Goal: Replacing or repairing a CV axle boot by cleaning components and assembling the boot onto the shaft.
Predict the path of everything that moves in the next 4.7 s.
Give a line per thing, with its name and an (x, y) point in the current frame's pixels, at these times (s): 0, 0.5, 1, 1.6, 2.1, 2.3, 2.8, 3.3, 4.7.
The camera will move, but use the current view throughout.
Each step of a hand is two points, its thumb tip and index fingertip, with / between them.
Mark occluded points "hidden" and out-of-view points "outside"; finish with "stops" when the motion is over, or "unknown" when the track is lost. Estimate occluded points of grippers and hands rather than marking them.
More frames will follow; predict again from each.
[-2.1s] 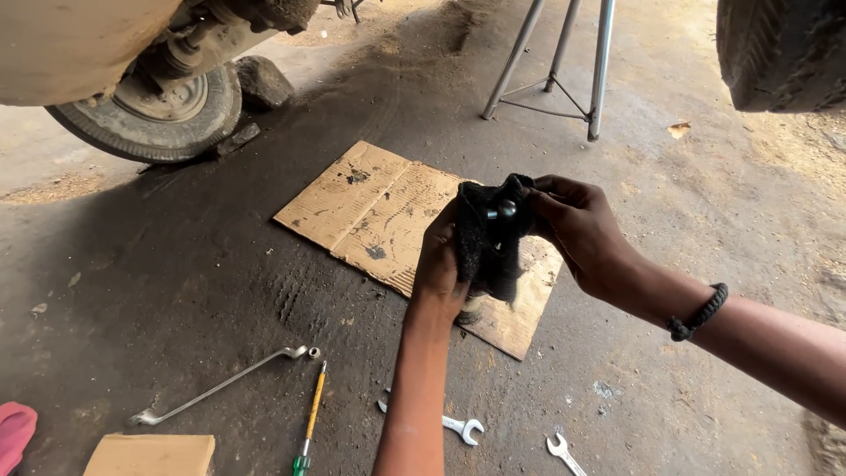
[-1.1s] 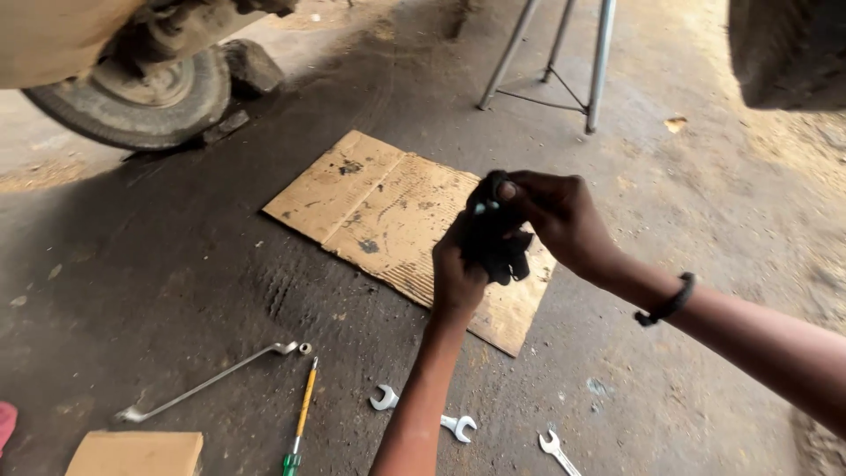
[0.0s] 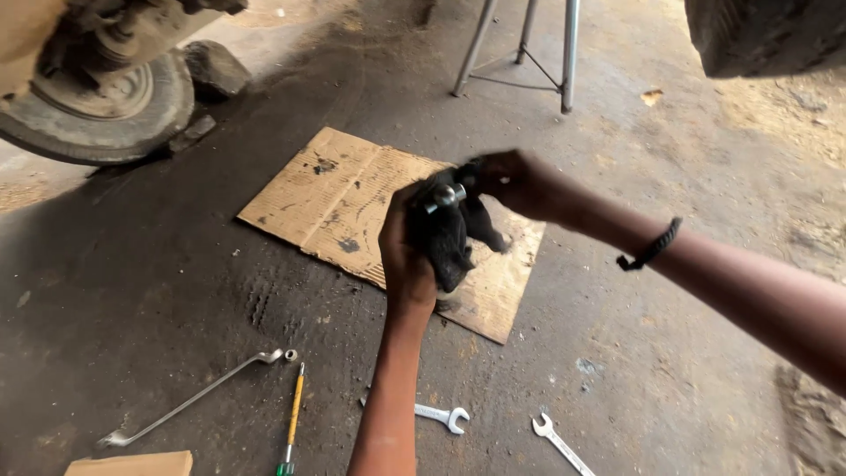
black cleaning rag: (447, 235) (440, 257) (449, 250) (450, 227) (475, 245) (480, 240) (471, 244) (387, 294) (473, 252)
CV axle shaft with rubber boots: (447, 258) (469, 259) (488, 260) (450, 250) (433, 252) (433, 246) (468, 219) (455, 248) (469, 238)
left hand: (439, 213)/(443, 191) (422, 215)/(434, 215) (440, 213)/(445, 194) (465, 195)/(451, 191) (473, 215)/(468, 201) (476, 210)/(447, 180) (459, 246)/(445, 224) (369, 268)/(373, 250) (456, 251)/(455, 251)
right hand: (473, 189)/(462, 188) (437, 225)/(426, 208) (459, 191)/(465, 178) (483, 201)/(473, 183) (466, 196)/(460, 185) (471, 195)/(472, 179) (482, 165)/(476, 156) (469, 159)/(467, 155) (473, 158)/(485, 165)

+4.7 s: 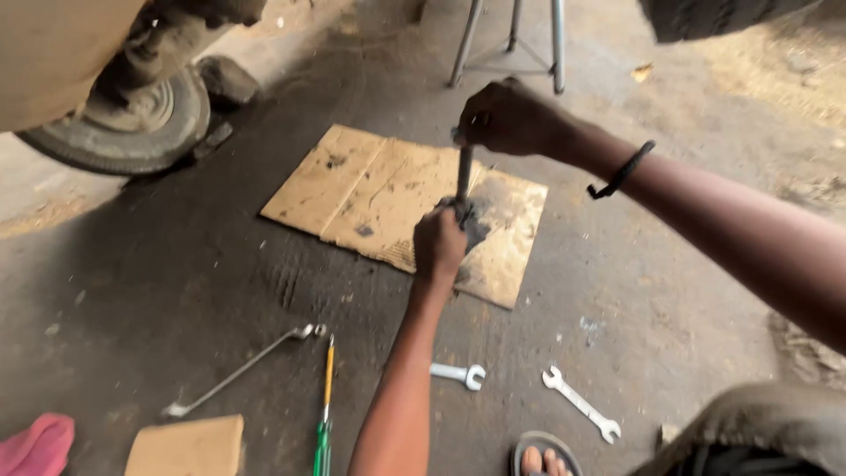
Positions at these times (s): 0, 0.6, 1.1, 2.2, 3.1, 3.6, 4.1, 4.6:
black cleaning rag: (467, 223) (475, 214) (471, 204) (470, 219) (464, 201) (465, 221) (464, 228) (466, 232)
CV axle shaft with rubber boots: (461, 209) (461, 192) (455, 187) (451, 199) (450, 193) (455, 204) (458, 207) (463, 210)
left hand: (451, 224)/(450, 224) (462, 195)/(446, 165) (456, 185)/(456, 193) (456, 215)/(450, 208) (475, 201)/(439, 193) (463, 205)/(452, 202) (462, 213)/(454, 210) (459, 215)/(451, 208)
right hand: (458, 134)/(469, 140) (447, 124)/(474, 126) (435, 118)/(467, 122) (438, 122)/(468, 132) (436, 133)/(461, 130) (441, 126)/(469, 124) (451, 138)/(479, 137) (463, 139)/(485, 137)

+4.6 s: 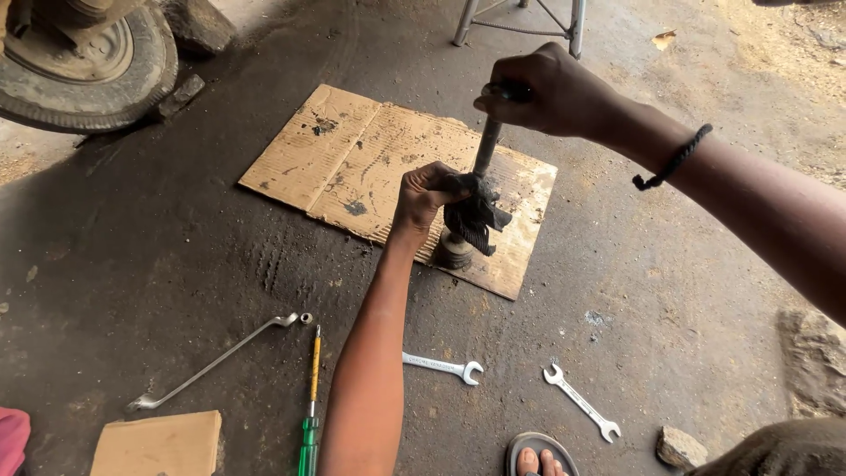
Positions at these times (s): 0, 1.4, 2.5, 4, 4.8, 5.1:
black cleaning rag: (475, 212) (512, 158) (505, 134) (479, 188) (483, 198) (443, 131)
CV axle shaft with rubber boots: (473, 188) (478, 154) (480, 152) (477, 166) (488, 183) (475, 191)
left hand: (467, 192)/(459, 185) (494, 163)/(450, 114) (497, 124)/(464, 108) (455, 180)/(461, 160) (458, 190)/(446, 179) (459, 139)/(443, 129)
right hand: (481, 107)/(505, 105) (481, 85)/(502, 88) (475, 97)/(492, 102) (529, 81)/(502, 55) (514, 83)/(497, 78) (489, 74)/(475, 78)

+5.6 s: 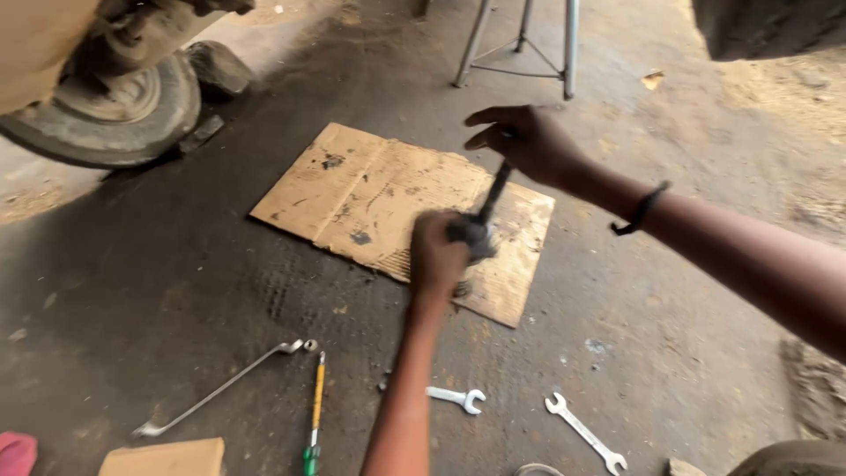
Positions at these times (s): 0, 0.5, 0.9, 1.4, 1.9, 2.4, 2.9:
black cleaning rag: (471, 237) (364, 316) (385, 310) stops
CV axle shaft with rubber boots: (481, 222) (488, 231) (502, 229) (536, 269) (545, 278) (539, 281) (485, 251)
left hand: (452, 246)/(452, 227) (394, 313)/(378, 295) (443, 290)/(427, 267) (449, 289)/(451, 268) (465, 302)/(469, 265) (460, 313)/(456, 277) (419, 251)/(417, 228)
right hand: (492, 134)/(475, 124) (500, 139)/(503, 129) (550, 140)/(563, 159) (641, 241)/(657, 266) (642, 263)/(657, 288) (631, 256)/(646, 280) (542, 248)/(545, 274)

